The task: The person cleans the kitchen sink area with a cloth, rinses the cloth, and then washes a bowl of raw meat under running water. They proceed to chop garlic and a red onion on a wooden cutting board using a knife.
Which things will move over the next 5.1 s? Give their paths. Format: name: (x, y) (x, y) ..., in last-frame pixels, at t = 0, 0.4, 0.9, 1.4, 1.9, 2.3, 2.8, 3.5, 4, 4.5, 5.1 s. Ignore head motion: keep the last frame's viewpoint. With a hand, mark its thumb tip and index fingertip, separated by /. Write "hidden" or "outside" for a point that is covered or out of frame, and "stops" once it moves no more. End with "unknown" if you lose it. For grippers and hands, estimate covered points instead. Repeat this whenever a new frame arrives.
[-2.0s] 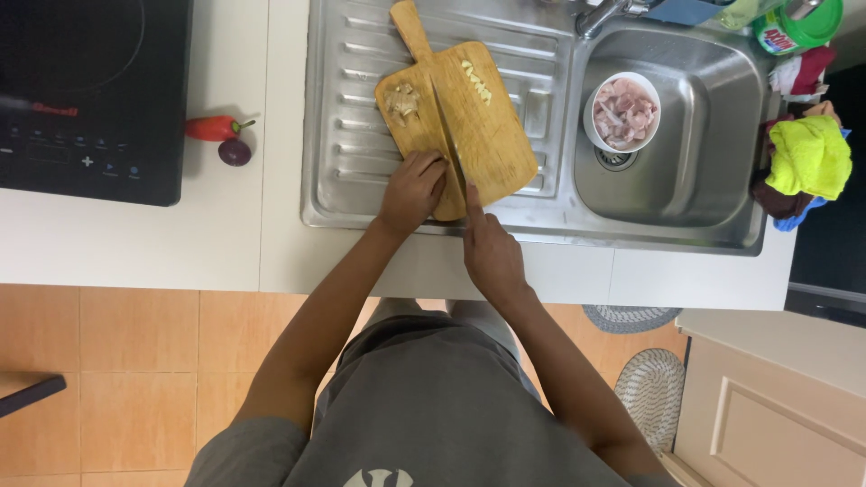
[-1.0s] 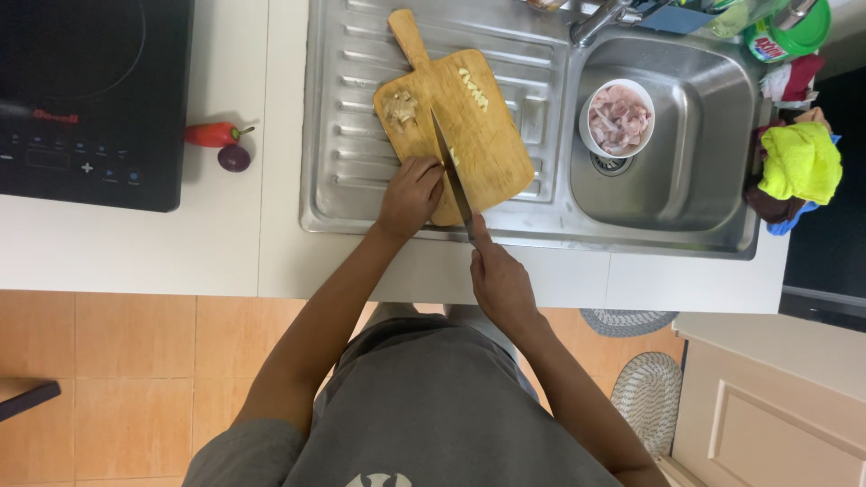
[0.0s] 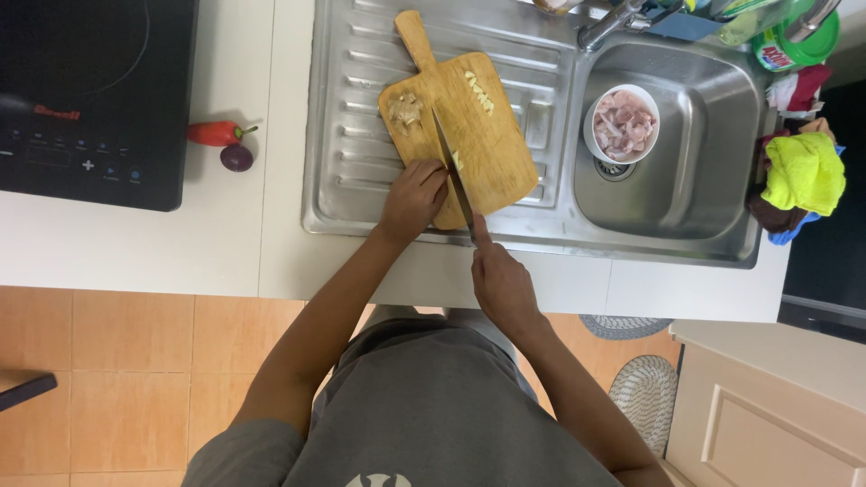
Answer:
large kitchen knife: (460, 192) (454, 168) (463, 190) (463, 172) (455, 192) (479, 170) (494, 195) (474, 175) (466, 180) (469, 160) (464, 166)
chopped garlic pieces: (456, 161) (448, 169) (450, 167) (451, 165) (456, 160) (461, 158) (465, 156) hidden hidden (466, 134) (461, 126)
left hand: (444, 185)/(445, 174) (445, 183)/(445, 172) (445, 176)/(445, 168) (443, 172)/(443, 166) (440, 168)/(439, 167) (444, 168)/(442, 166) (457, 165)/(462, 156) (453, 167)/(459, 159) (450, 168)/(454, 159) (457, 164)/(452, 153) (446, 164)/(447, 147)
right hand: (477, 257)/(484, 209) (470, 237)/(479, 189) (476, 254)/(487, 205) (474, 241)/(486, 193) (466, 253)/(477, 205) (484, 234)/(498, 184) (498, 250)/(513, 202) (478, 239)/(495, 193) (472, 250)/(488, 203) (463, 223)/(473, 182) (461, 229)/(486, 211)

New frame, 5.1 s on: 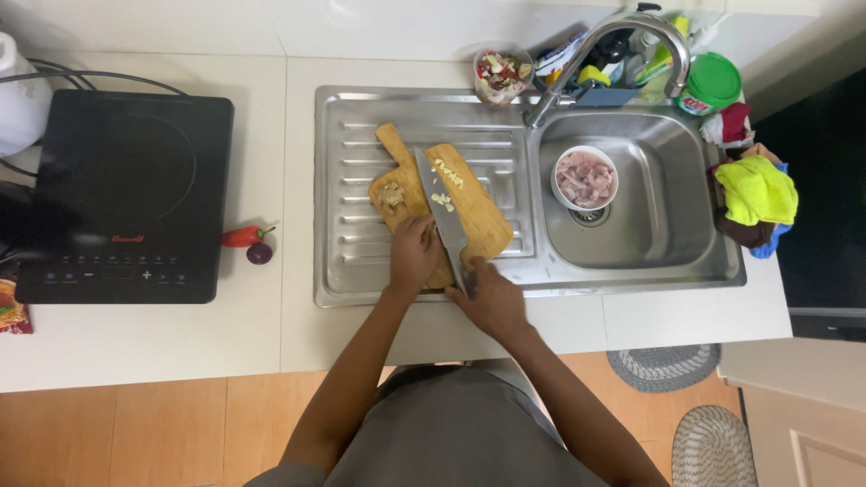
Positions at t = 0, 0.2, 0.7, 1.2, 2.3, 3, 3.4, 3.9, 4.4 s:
large kitchen knife: (451, 233) (451, 228) (495, 230) (514, 229) (450, 262) (418, 272) (418, 267) (433, 238) (468, 265)
chopped garlic pieces: (441, 202) (436, 199) (486, 203) (503, 207) (447, 188) stops
left hand: (435, 233)/(433, 220) (436, 241)/(431, 223) (457, 196)/(450, 188) (456, 188)/(454, 187) (449, 262)/(456, 277) (416, 268)/(429, 278) (415, 264)/(426, 279) (440, 258)/(441, 271) (309, 254)/(296, 245)
right hand: (458, 285)/(477, 266) (460, 290)/(471, 257) (509, 297)/(518, 270) (532, 300)/(537, 272) (438, 194)/(449, 200) (443, 185)/(448, 188) (448, 189)/(448, 179) (440, 288)/(435, 279) (469, 303)/(474, 310)

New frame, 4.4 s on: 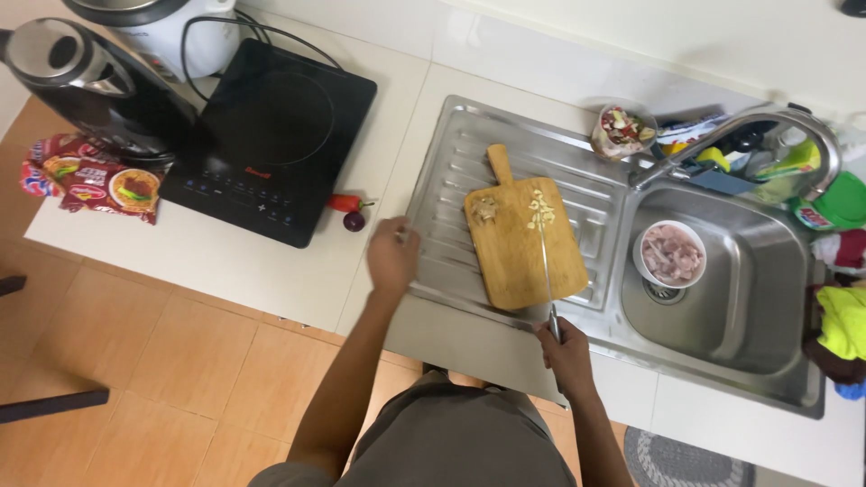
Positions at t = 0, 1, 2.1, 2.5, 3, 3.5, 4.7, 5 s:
large kitchen knife: (549, 291) (565, 307) (557, 293) (553, 290) (551, 287) (543, 274) (540, 275) (584, 258)
red onion: (355, 222) (520, 257) (524, 269) (525, 269) (525, 269) (526, 269) (516, 266) (514, 265)
left hand: (412, 231)/(404, 220) (531, 264)/(532, 243) (531, 275)/(530, 255) (531, 274)/(530, 257) (530, 276)/(529, 260) (529, 275)/(531, 261) (520, 272)/(521, 249) (520, 273)/(519, 253)
right hand: (539, 327)/(540, 336) (559, 339)/(550, 344) (563, 336)/(574, 299) (561, 332)/(570, 295) (558, 334)/(568, 295) (548, 321)/(559, 281) (552, 308)/(559, 277) (577, 288)/(590, 261)

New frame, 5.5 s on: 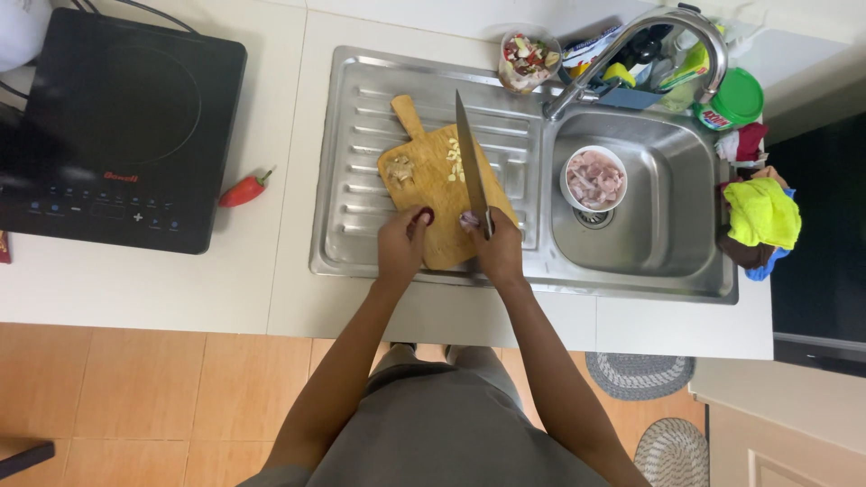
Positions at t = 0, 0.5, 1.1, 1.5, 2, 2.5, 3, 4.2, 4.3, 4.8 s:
large kitchen knife: (476, 187) (483, 226) (458, 254) (457, 255) (456, 252) (449, 240) (450, 244) (441, 235) (441, 231) (440, 240)
left hand: (426, 216)/(423, 208) (440, 231)/(420, 219) (425, 241)/(434, 224) (424, 239)/(434, 227) (423, 237)/(434, 223) stops
right hand: (464, 221)/(477, 215) (485, 265)/(495, 239) (476, 301)/(475, 256) (472, 301)/(472, 254) (471, 296)/(472, 251) (467, 287)/(465, 244) (467, 291)/(466, 246) (456, 284)/(457, 240) stops

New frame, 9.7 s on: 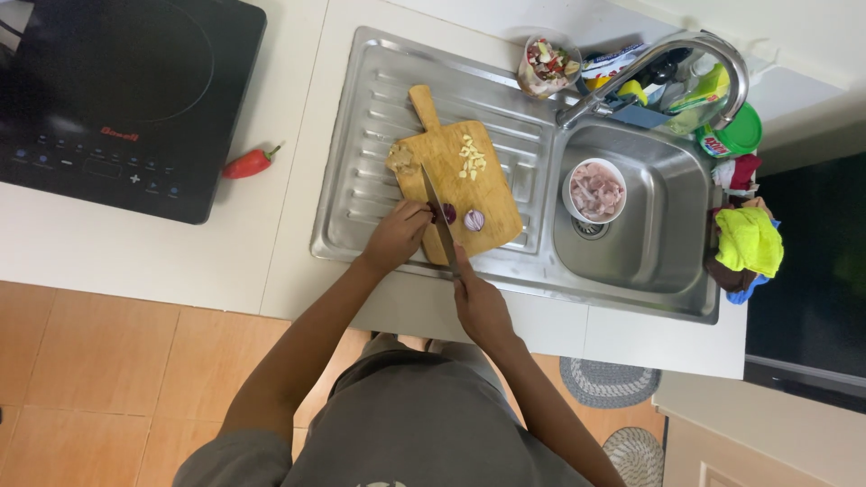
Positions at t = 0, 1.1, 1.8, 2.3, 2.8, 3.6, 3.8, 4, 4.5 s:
large kitchen knife: (447, 238) (483, 259) (463, 246) (461, 245) (461, 241) (454, 234) (450, 230) (444, 215) (459, 231)
red onion: (442, 214) (440, 198) (436, 199) (437, 202) (436, 200) stops
left hand: (428, 226)/(432, 218) (438, 215)/(440, 183) (436, 211)/(432, 181) (435, 213)/(437, 185) (437, 216)/(442, 192) (430, 216)/(438, 204) (431, 217)/(437, 205) (429, 219)/(436, 206) (429, 211)/(431, 204)
right hand: (457, 285)/(463, 241) (484, 307)/(500, 266) (467, 292)/(475, 246) (466, 291)/(474, 249) (467, 289)/(473, 245) (461, 282)/(473, 239) (457, 280)/(467, 236) (454, 266)/(461, 226) (467, 275)/(476, 235)

